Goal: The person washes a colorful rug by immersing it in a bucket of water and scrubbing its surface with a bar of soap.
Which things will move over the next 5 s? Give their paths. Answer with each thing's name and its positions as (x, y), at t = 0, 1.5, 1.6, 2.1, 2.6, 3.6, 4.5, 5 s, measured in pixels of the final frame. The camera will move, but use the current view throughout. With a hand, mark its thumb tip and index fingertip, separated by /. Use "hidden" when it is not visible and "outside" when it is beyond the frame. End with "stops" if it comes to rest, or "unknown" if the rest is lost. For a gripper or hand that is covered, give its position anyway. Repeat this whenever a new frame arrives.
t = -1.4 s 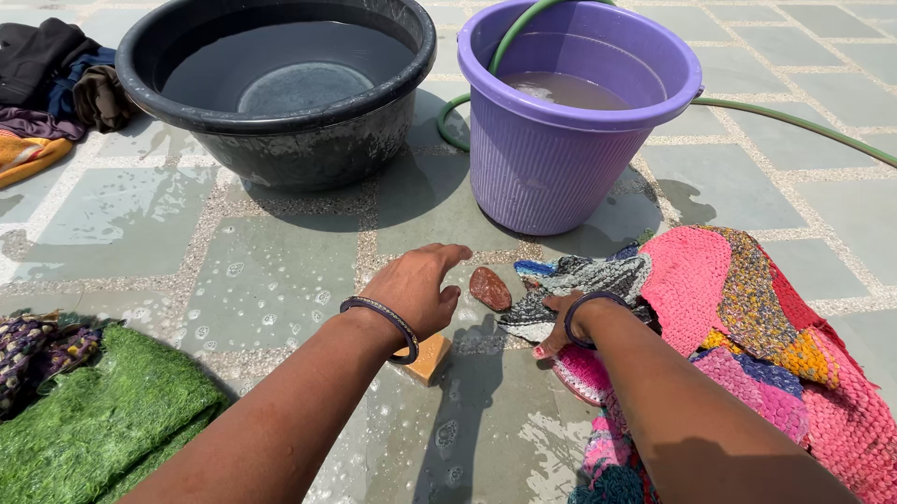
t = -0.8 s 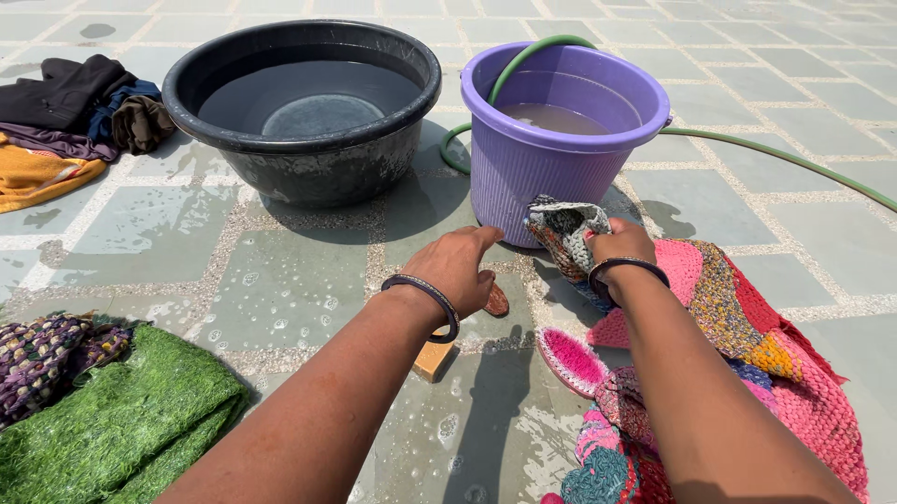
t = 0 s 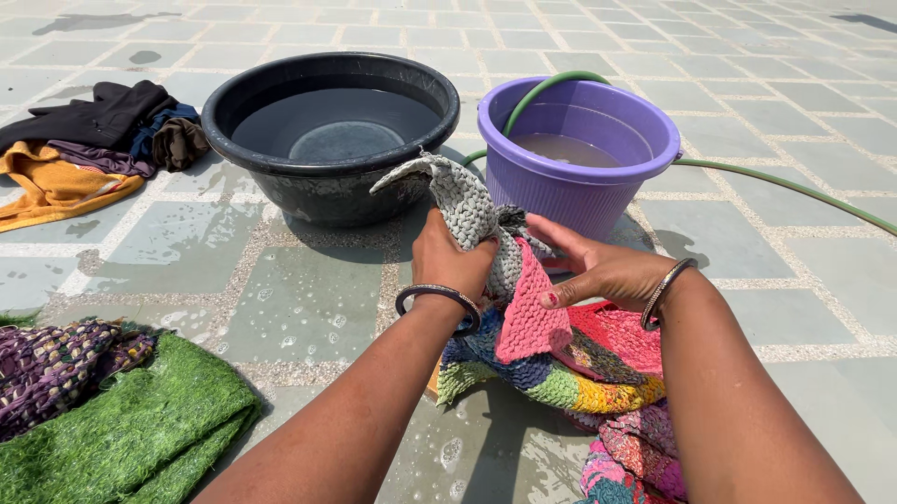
multicolored knitted rug: (540, 315) outside (650, 35) (594, 119) (611, 126) (576, 161) (574, 163) (564, 176)
left hand: (494, 241)/(460, 220) outside outside (558, 96)/(563, 74) (528, 148)/(531, 141) (524, 151)/(527, 145) (537, 140)/(523, 142) (528, 152)/(520, 156)
right hand: (549, 306)/(531, 224) outside outside (583, 120)/(606, 107) (550, 158)/(566, 155) (539, 159)/(553, 137) (536, 157)/(543, 141) (545, 182)/(548, 172)

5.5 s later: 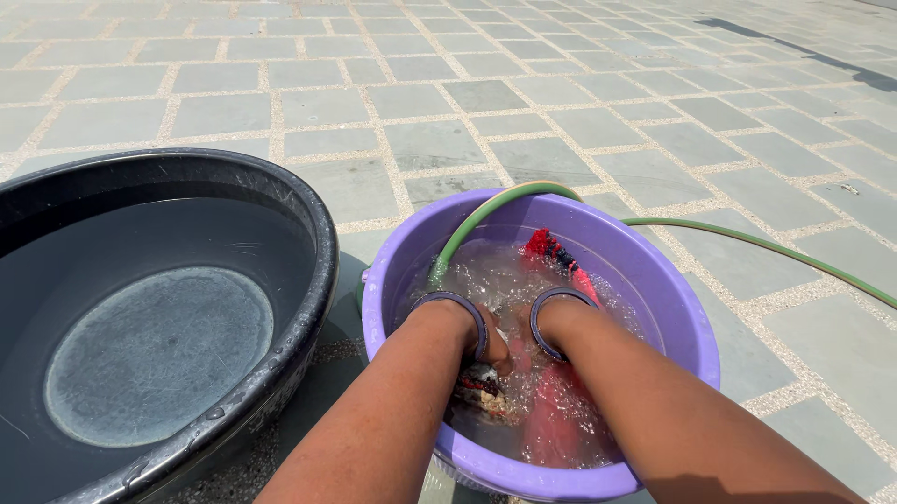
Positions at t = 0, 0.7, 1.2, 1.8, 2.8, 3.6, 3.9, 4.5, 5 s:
multicolored knitted rug: (547, 392) (547, 404) (544, 400) (547, 383) (545, 381) (540, 391) (550, 397) (524, 368) (517, 402)
left hand: (502, 375)/(488, 335) (506, 332)/(498, 308) (492, 413)/(482, 406) (480, 352)/(474, 326) (475, 316)/(476, 302) (502, 356)/(502, 296) (506, 321)/(502, 290) (488, 319)/(481, 298) (476, 354)/(477, 349)
right hand: (535, 362)/(530, 323) (551, 350)/(552, 324) (549, 340)/(560, 329) (512, 340)/(521, 305) (518, 331)/(512, 304) (552, 331)/(560, 328) (548, 372)/(560, 369) (502, 319)/(516, 296) (536, 352)/(534, 327)

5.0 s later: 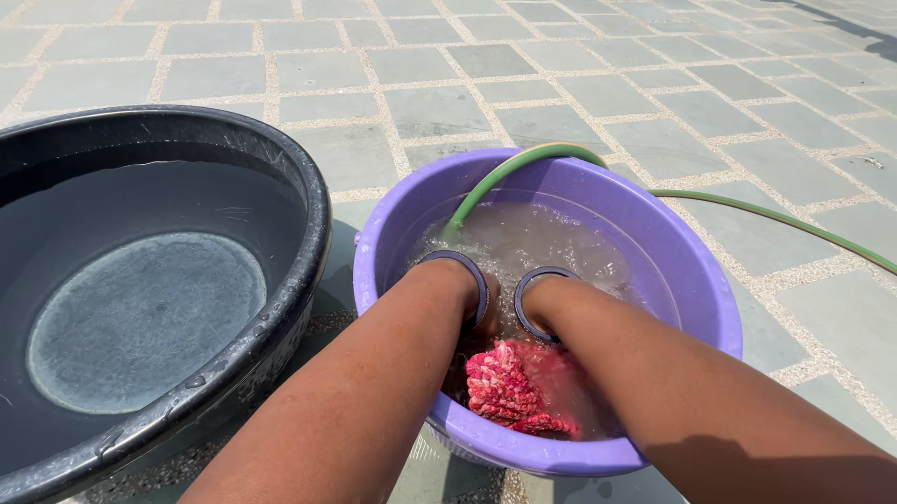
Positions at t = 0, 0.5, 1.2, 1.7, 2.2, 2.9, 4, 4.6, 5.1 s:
multicolored knitted rug: (519, 381) (543, 341) (576, 298) (532, 383) (520, 322) (525, 319) hidden outside outside
left hand: (480, 331)/(480, 326) (512, 332)/(508, 315) (656, 387)/(605, 282) (575, 488)/(548, 431) outside outside unknown
right hand: (540, 333)/(538, 309) (550, 297)/(556, 295) (752, 54)/(730, 89) (621, 281)/(614, 276) (579, 350)/(607, 332) (633, 193)/(621, 191) unknown

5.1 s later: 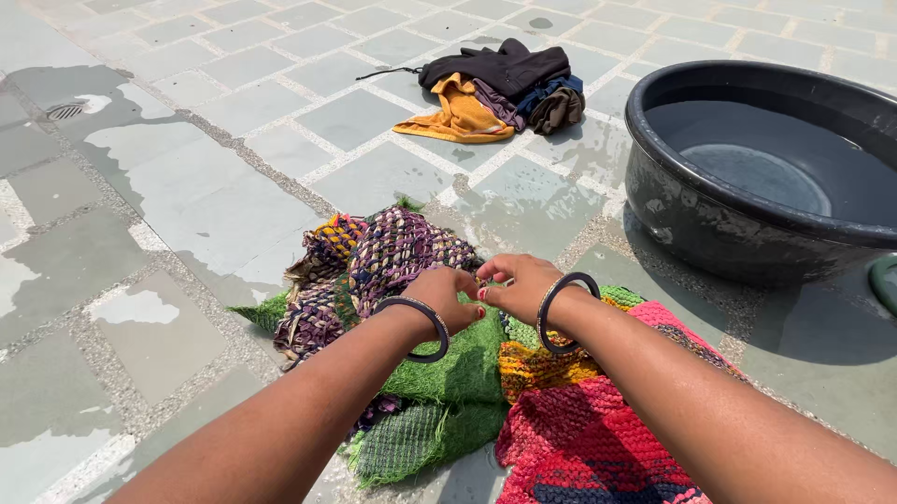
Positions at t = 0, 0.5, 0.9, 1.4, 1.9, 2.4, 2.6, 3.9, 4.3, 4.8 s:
multicolored knitted rug: (596, 420) (596, 420) (596, 420) (596, 420) (596, 420) (596, 420) (596, 420) (617, 415) (630, 412) (613, 416)
bundle of green and purple mats: (399, 329) (354, 332) (349, 335) (326, 370) (165, 453) (85, 492) (82, 497) (265, 381) stops
tan bar of soap: outside outside outside outside outside outside outside outside outside (753, 485)
left hand: (481, 318)/(472, 303) (382, 326)/(331, 271) (368, 357)/(281, 314) (324, 425)/(276, 379) outside/(21, 454) (256, 423)/(244, 369) (328, 418)/(326, 375) (613, 419)/(620, 375) (609, 427)/(624, 365) (612, 392)/(605, 361)
right hand: (482, 297)/(482, 279) (381, 317)/(415, 258) (398, 349)/(455, 284) (371, 416)/(397, 375) outside/(125, 468) (250, 419)/(234, 404) (342, 389)/(334, 372) (649, 447)/(636, 447) (712, 479)/(736, 405) outside/(747, 438)

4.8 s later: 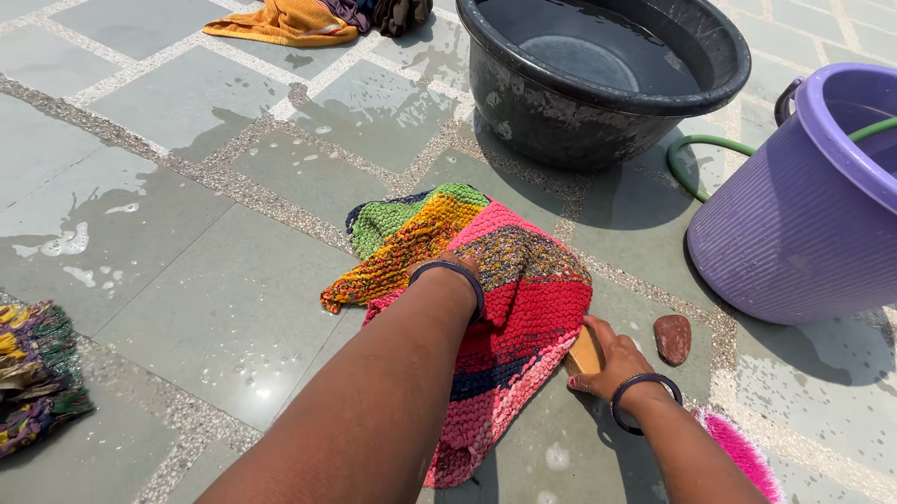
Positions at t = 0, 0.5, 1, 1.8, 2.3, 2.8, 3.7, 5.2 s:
multicolored knitted rug: (476, 315) (476, 306) (452, 280) (467, 251) (472, 273) (478, 309) (468, 343) (492, 310)
tan bar of soap: (584, 351) (627, 396) hidden hidden hidden hidden hidden hidden
left hand: (471, 291)/(465, 262) (438, 336)/(447, 301) (412, 288)/(420, 257) (416, 270)/(425, 204) (410, 250)/(436, 204) (368, 220)/(388, 186) (437, 398)/(441, 376) (419, 251)/(433, 225)
right hand: (575, 383)/(591, 313) (605, 401)/(631, 385) (489, 297)/(513, 242) (563, 247)/(566, 220) (560, 246)/(576, 245) (620, 274)/(643, 261) (544, 331)/(539, 333) (580, 265)/(601, 246)

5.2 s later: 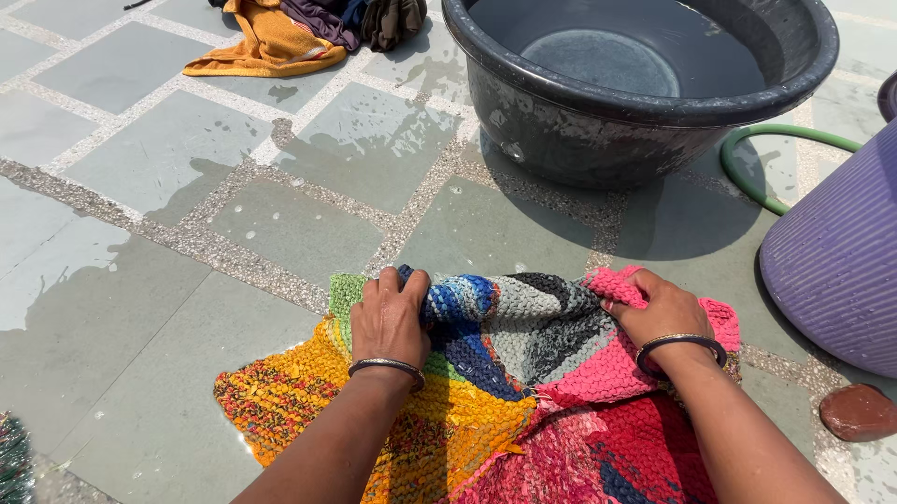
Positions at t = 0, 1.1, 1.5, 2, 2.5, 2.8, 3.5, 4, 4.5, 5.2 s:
multicolored knitted rug: (505, 392) (447, 359) (745, 479) stops
left hand: (410, 320)/(422, 287) (401, 284)/(406, 258) (188, 87)/(205, 28) unknown
right hand: (610, 306)/(633, 277) (408, 255)/(405, 219) (175, 13)/outside unknown

